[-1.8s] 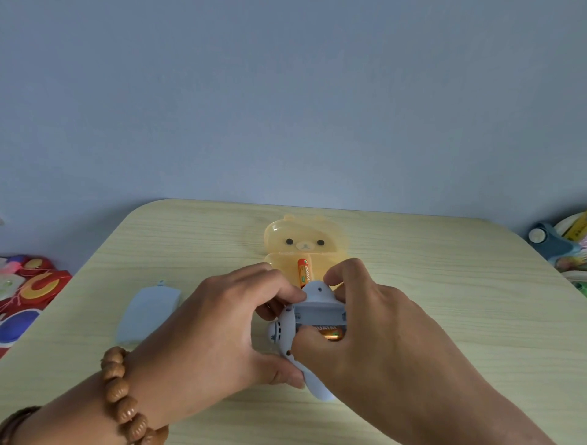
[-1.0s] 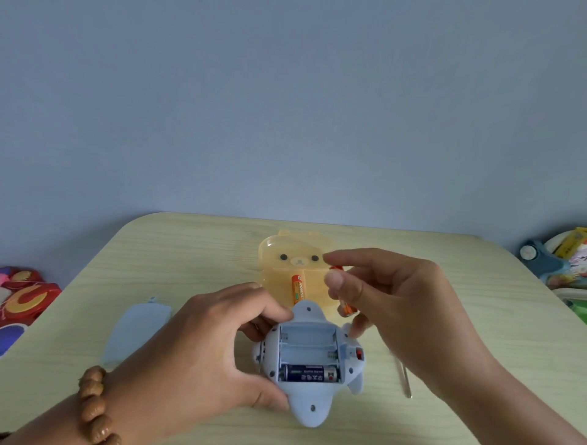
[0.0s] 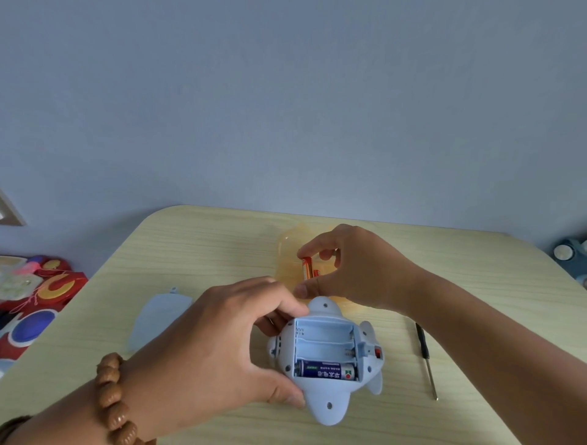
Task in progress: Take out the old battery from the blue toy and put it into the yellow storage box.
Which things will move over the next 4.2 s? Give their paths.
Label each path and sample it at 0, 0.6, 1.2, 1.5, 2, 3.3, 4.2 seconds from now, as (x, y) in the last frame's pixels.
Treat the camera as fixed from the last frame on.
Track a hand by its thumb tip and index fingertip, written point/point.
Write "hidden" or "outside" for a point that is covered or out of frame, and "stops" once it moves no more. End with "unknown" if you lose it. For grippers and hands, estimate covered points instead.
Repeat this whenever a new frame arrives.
light blue toy airplane: (326, 355) (320, 353) (325, 355) (340, 352) (347, 355) (343, 360) (325, 355)
orange battery: (307, 273) (308, 288) stops
dark blue battery: (326, 370) (326, 370) (326, 370) hidden hidden (331, 376) (282, 266)
left hand: (309, 420)/(315, 324) (303, 418)/(307, 324) (348, 394)/(322, 317) (376, 358)/(335, 309) (381, 371)/(339, 312) (390, 396)/(352, 346) (299, 285)/(304, 244)
right hand: (291, 292)/(295, 252) (325, 273)/(325, 242) (345, 417)/(337, 331) (344, 418)/(343, 342) (343, 418)/(342, 340) (344, 414)/(347, 344) (340, 430)/(339, 350)

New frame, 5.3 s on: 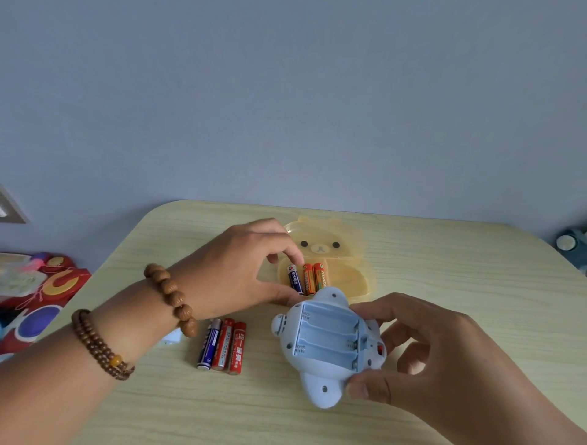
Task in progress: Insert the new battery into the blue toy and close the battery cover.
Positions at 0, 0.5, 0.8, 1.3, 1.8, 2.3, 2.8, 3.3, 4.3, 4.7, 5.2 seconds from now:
light blue toy airplane: (328, 341) (326, 342) (327, 344) (323, 341) (322, 345) (327, 347) (334, 349) (331, 347) (320, 345) (320, 346) (321, 351)
dark blue battery: (209, 344) (209, 344) (210, 294) (314, 272) (311, 306) (320, 313) (333, 329) (327, 327) (321, 333) stops
red battery: (223, 344) (223, 344) (223, 344) (223, 344) (223, 344) (223, 344) (223, 344) (223, 344) (223, 344) (253, 296) (311, 340)
left hand: (311, 302)/(305, 268) (208, 403)/(243, 314) (222, 330)/(239, 289) (320, 292)/(325, 256) (332, 320)/(346, 295) (341, 319)/(345, 310) (356, 430)/(348, 315) (355, 426)/(351, 316) (230, 376)/(263, 301) (279, 312)/(283, 293) (325, 342)/(328, 327)
right hand: (344, 409)/(339, 319) (344, 409)/(341, 336) (341, 408)/(342, 334) (338, 407)/(337, 331) (334, 404)/(336, 337) (340, 400)/(330, 326) (353, 313)/(353, 322) (345, 322)/(353, 327) (341, 397)/(335, 320) (341, 394)/(335, 321) (339, 400)/(334, 326)

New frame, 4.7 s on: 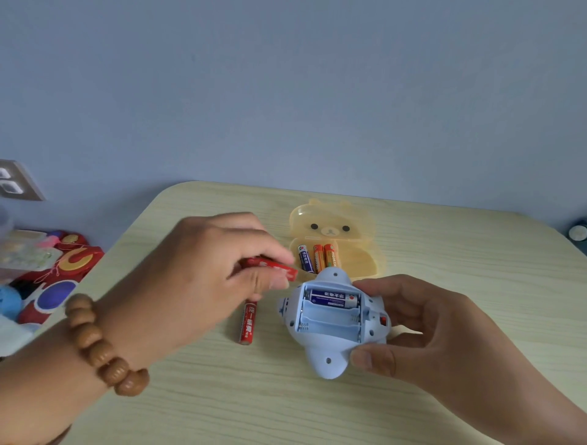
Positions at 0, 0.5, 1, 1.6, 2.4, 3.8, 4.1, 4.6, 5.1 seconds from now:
light blue toy airplane: (332, 318) (333, 323) (333, 325) (331, 323) (322, 326) (325, 327) (324, 327) (328, 335) (334, 339)
red battery: (270, 267) (326, 310) (331, 318) (332, 321) (324, 327) stops
red battery: (248, 321) (248, 321) (248, 321) (248, 321) (248, 321) (250, 303) (296, 266) (326, 327) (334, 336)
left hand: (293, 285)/(298, 268) (338, 314)/(341, 301) (340, 327)/(335, 301) (331, 309)/(319, 278) (329, 295)/(311, 280) (256, 331)/(270, 290) (300, 279)/(311, 251) (346, 333)/(357, 323) (353, 348)/(363, 334)
right hand: (352, 364)/(348, 295) (349, 369)/(346, 301) (345, 367)/(345, 299) (344, 370)/(346, 299) (337, 380)/(335, 309) (343, 379)/(338, 303) stops

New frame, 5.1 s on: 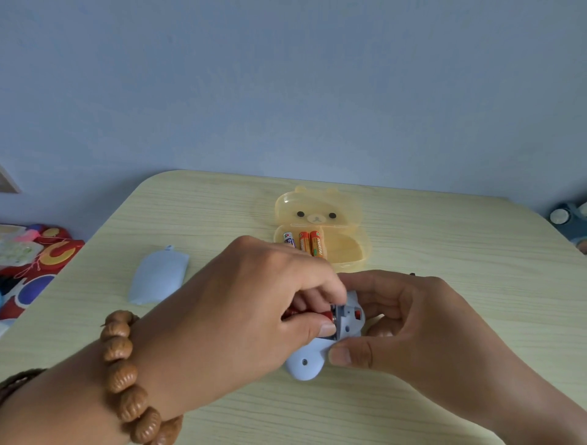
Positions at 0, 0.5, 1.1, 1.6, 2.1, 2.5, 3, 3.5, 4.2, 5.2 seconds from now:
light blue toy airplane: (316, 323) (322, 325) (312, 317) (309, 318) (306, 322) (305, 319) (305, 318) (313, 328) stops
red battery: (314, 318) (312, 324) (310, 330) (306, 330) (305, 331) (305, 331) (305, 331) (305, 331) hidden hidden
light blue battery cover: (159, 276) (159, 276) (159, 276) (159, 276) (159, 276) (182, 259) (238, 241) (318, 297) (310, 308) (310, 317)
left hand: (334, 330)/(343, 316) (347, 329)/(351, 306) (321, 380)/(325, 275) (317, 378)/(321, 272) (230, 304)/(214, 228) (238, 293)/(214, 240) (243, 246)/(265, 213) (336, 360)/(353, 250) (324, 366)/(345, 273) (321, 354)/(323, 302)
right hand: (328, 364)/(322, 290) (332, 362)/(322, 291) (334, 328)/(326, 291) (326, 328)/(321, 299) (325, 397)/(314, 284) (314, 384)/(310, 282) (314, 383)/(309, 283) (315, 378)/(312, 301) (324, 377)/(315, 287) (360, 302)/(327, 291)

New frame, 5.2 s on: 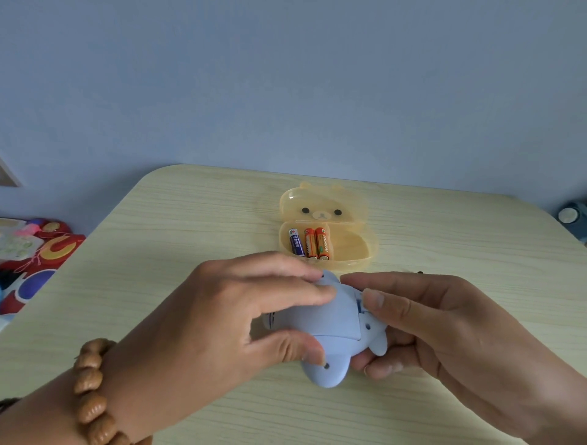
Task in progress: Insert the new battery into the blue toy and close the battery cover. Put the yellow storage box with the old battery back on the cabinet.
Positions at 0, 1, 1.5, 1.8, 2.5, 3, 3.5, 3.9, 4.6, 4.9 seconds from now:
light blue toy airplane: (325, 326) (327, 327) (319, 338) (275, 180) (244, 169) stops
yellow bear storage box: (326, 227) (326, 227) (326, 227) (326, 227) (326, 227) (326, 227) (324, 241) (331, 319) (328, 331) (327, 337)
left hand: (332, 355)/(332, 300) (334, 402)/(332, 264) (312, 411)/(332, 326) (262, 211)/(270, 146) (228, 185)/(232, 144) (234, 174)/(239, 143) (292, 280)/(289, 278) (283, 384)/(281, 378) unknown
right hand: (372, 302)/(337, 290) (374, 347)/(362, 320) (356, 388)/(342, 309) (297, 217)/(296, 158) (254, 182)/(253, 158) (290, 151)/(293, 138) (341, 193)/(331, 187) (349, 250)/(340, 242) unknown

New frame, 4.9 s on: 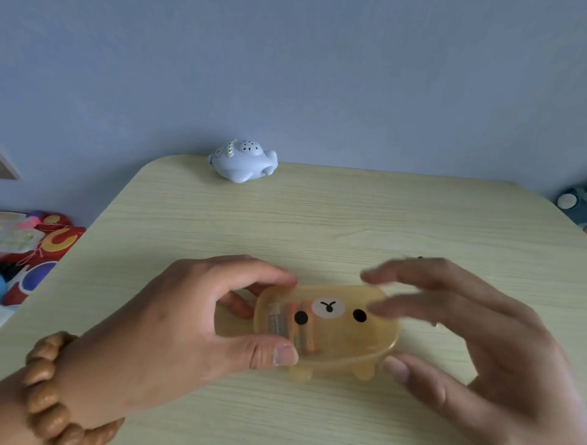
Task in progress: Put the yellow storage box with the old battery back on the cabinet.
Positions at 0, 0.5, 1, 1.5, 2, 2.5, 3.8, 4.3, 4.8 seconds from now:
yellow bear storage box: (330, 319) (327, 329) (329, 308) (316, 275) (293, 262) (287, 102) hidden hidden hidden
small black screwdriver: (426, 279) (426, 279) (426, 279) (426, 279) (426, 279) (440, 104) hidden hidden hidden

